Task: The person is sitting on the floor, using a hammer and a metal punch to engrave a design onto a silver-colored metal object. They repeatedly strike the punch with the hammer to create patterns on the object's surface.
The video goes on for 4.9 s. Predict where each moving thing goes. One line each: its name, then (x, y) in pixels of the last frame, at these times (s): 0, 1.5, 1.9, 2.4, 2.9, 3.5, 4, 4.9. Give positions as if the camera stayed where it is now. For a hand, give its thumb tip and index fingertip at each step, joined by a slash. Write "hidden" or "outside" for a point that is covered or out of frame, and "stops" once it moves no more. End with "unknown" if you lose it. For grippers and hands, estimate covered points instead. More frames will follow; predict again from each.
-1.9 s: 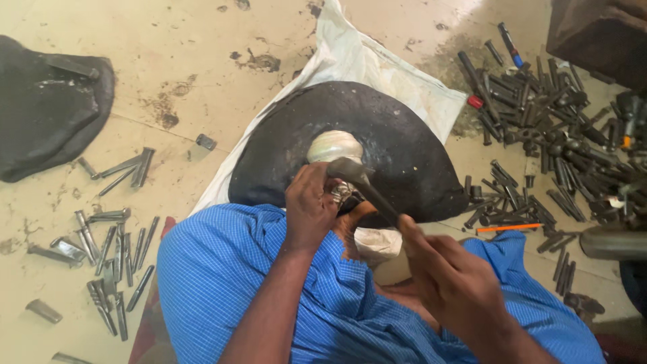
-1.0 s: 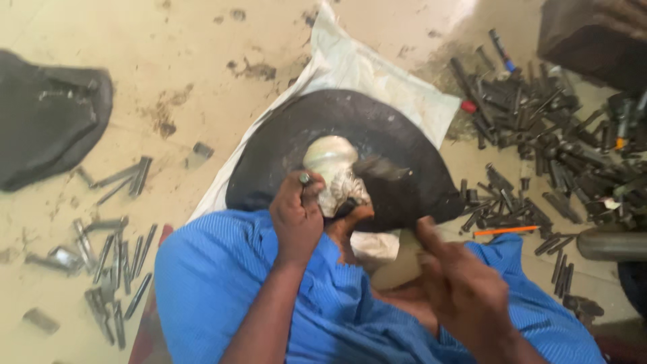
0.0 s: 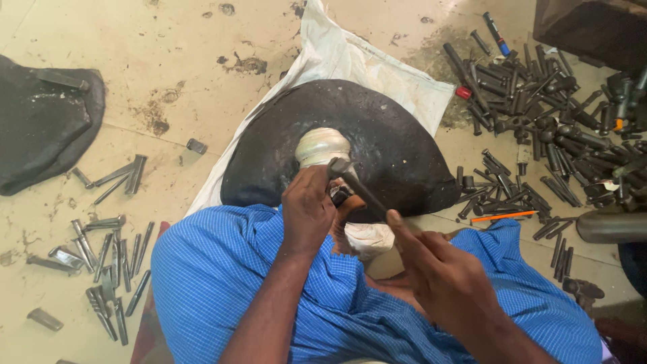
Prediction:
metal hammer with dark handle: (365, 194) (368, 190) (387, 188) (382, 188) (360, 191) (361, 191) (354, 191) (386, 174)
slim steel engraving punch: (332, 174) (326, 177) (308, 169) (324, 175) (321, 176) (317, 177) (316, 178) (324, 149)
left hand: (322, 190)/(328, 173) (317, 193)/(324, 167) (315, 175)/(316, 170) (316, 190)/(325, 170) (315, 191)/(321, 167) (312, 193)/(320, 169) (311, 197)/(316, 171) (325, 160)/(329, 154)
right hand: (406, 258)/(400, 218) (406, 249)/(399, 211) (414, 246)/(413, 212) (409, 248)/(405, 212) (397, 251)/(385, 213) (397, 244)/(387, 209) (398, 248)/(386, 208) (410, 243)/(414, 206)

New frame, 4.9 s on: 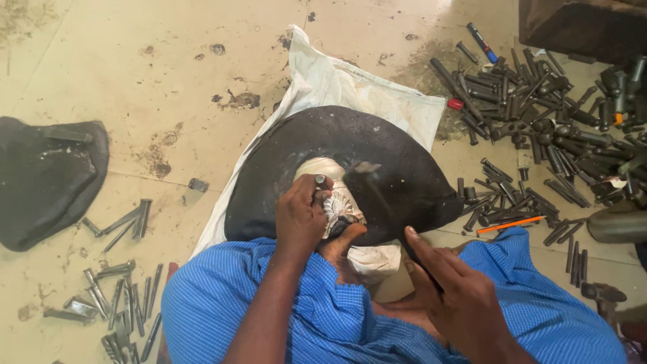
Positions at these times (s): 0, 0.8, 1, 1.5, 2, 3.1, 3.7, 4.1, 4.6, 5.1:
metal hammer with dark handle: (382, 202) (383, 197) (391, 197) (404, 192) (392, 194) (403, 203) (395, 202) (389, 204) (381, 204) (422, 209)
slim steel engraving punch: (319, 182) (336, 182) (337, 183) (336, 181) (334, 180) (319, 183) (332, 182) stops
left hand: (322, 192)/(325, 187) (334, 193)/(334, 185) (335, 192)/(334, 185) (334, 191)/(335, 184) (333, 189)/(336, 184) (322, 187)/(328, 182) stops
right hand: (413, 271)/(413, 233) (410, 262)/(412, 229) (406, 269)/(411, 244) (421, 258)/(427, 230) (412, 256)/(413, 226) (422, 267)/(429, 235) (418, 268)/(424, 235) (412, 266)/(416, 236) (410, 262)/(417, 232) (425, 265)/(430, 248)

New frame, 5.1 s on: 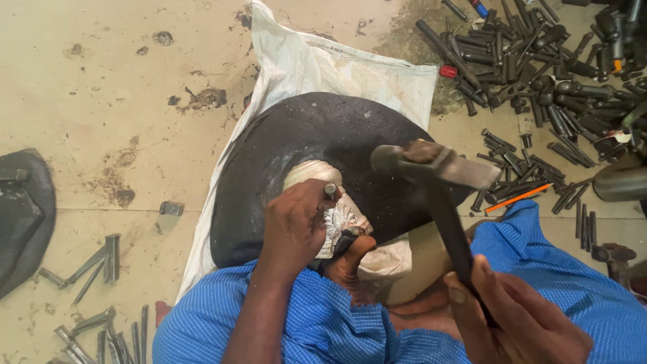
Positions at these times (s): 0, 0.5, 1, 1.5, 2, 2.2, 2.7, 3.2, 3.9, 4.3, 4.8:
metal hammer with dark handle: (445, 215) (374, 212) (395, 212) (403, 203) (388, 198) (416, 201) (462, 233) (436, 230) (410, 227) (411, 223) (425, 224)
slim steel engraving punch: (330, 191) (327, 196) (327, 189) (324, 186) (324, 185) (297, 187) (266, 228) (314, 184) (345, 192) stops
left hand: (322, 203)/(329, 186) (319, 205)/(327, 187) (318, 205)/(326, 190) (312, 204)/(319, 190) (312, 203)/(323, 187) (301, 194)/(304, 188) (277, 227)/(272, 225) (327, 192)/(325, 186) (345, 206)/(342, 200) (344, 206)/(341, 203) (347, 201)/(343, 200)
right hand: (455, 282)/(462, 265) (425, 289)/(424, 260) (428, 273)/(433, 238) (432, 271)/(431, 239) (423, 271)/(422, 234) (442, 276)/(447, 238) (468, 299)/(473, 255) (454, 297)/(458, 253) (436, 294)/(438, 258) (435, 290)/(438, 255) (440, 288)/(445, 257)

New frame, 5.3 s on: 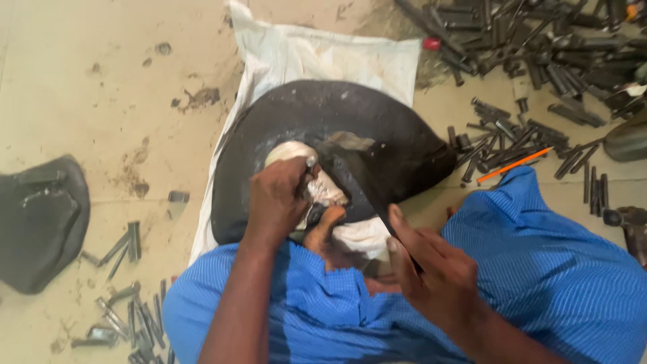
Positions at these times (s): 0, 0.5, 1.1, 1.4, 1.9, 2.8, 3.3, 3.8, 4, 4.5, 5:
metal hammer with dark handle: (367, 184) (353, 180) (364, 176) (356, 172) (345, 173) (387, 170) (379, 170) (375, 162) (369, 166) (364, 170) (362, 174)
slim steel engraving punch: (309, 165) (308, 164) (307, 160) (307, 160) (307, 159) (313, 154) (328, 150) (324, 151) (323, 152) (317, 153) (318, 157)
left hand: (311, 176)/(307, 174) (306, 175)/(308, 169) (313, 165)/(303, 171) (308, 166)/(307, 169) (306, 165)/(306, 165) (318, 165)/(317, 161) (318, 168)/(320, 163) (317, 168)/(321, 162) (317, 163)/(320, 158) (318, 166)/(319, 162) (319, 169)/(320, 166)
right hand: (389, 241)/(391, 211) (388, 239)/(388, 208) (382, 239)/(381, 204) (381, 234)/(381, 199) (381, 234)/(378, 195) (401, 233)/(408, 193) (397, 228)/(403, 190) (399, 224)/(400, 186) (399, 225)/(401, 186) (397, 232)/(396, 197) (392, 235)/(389, 201)

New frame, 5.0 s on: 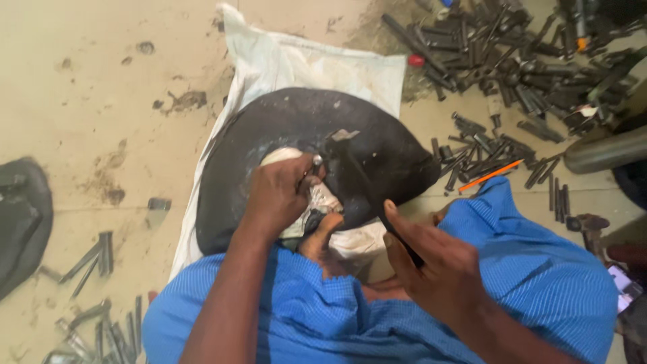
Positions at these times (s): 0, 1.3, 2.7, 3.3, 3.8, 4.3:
metal hammer with dark handle: (364, 179) (380, 193) (408, 198) (395, 192) (391, 179) (396, 177)
slim steel engraving punch: (315, 163) (319, 171) (277, 160) (329, 162) stops
left hand: (316, 175)/(317, 172) (307, 183)/(317, 178) (288, 179)/(297, 171) (318, 181)/(321, 174) stops
right hand: (392, 239)/(391, 205) (396, 251)/(398, 219) (410, 251)/(424, 217) (404, 243)/(413, 208) (402, 232)/(407, 198) (404, 230)/(412, 196)

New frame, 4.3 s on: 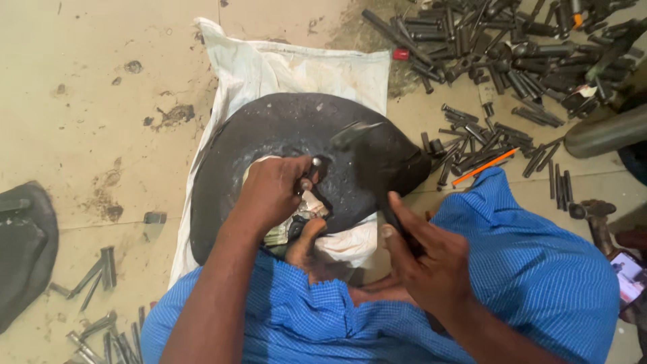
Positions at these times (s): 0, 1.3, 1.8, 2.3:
metal hammer with dark handle: (374, 177) (365, 185) (359, 193) (360, 195)
right hand: (385, 230)/(391, 195) (388, 240)/(391, 206) (389, 244)/(388, 212) (389, 248)/(388, 216)

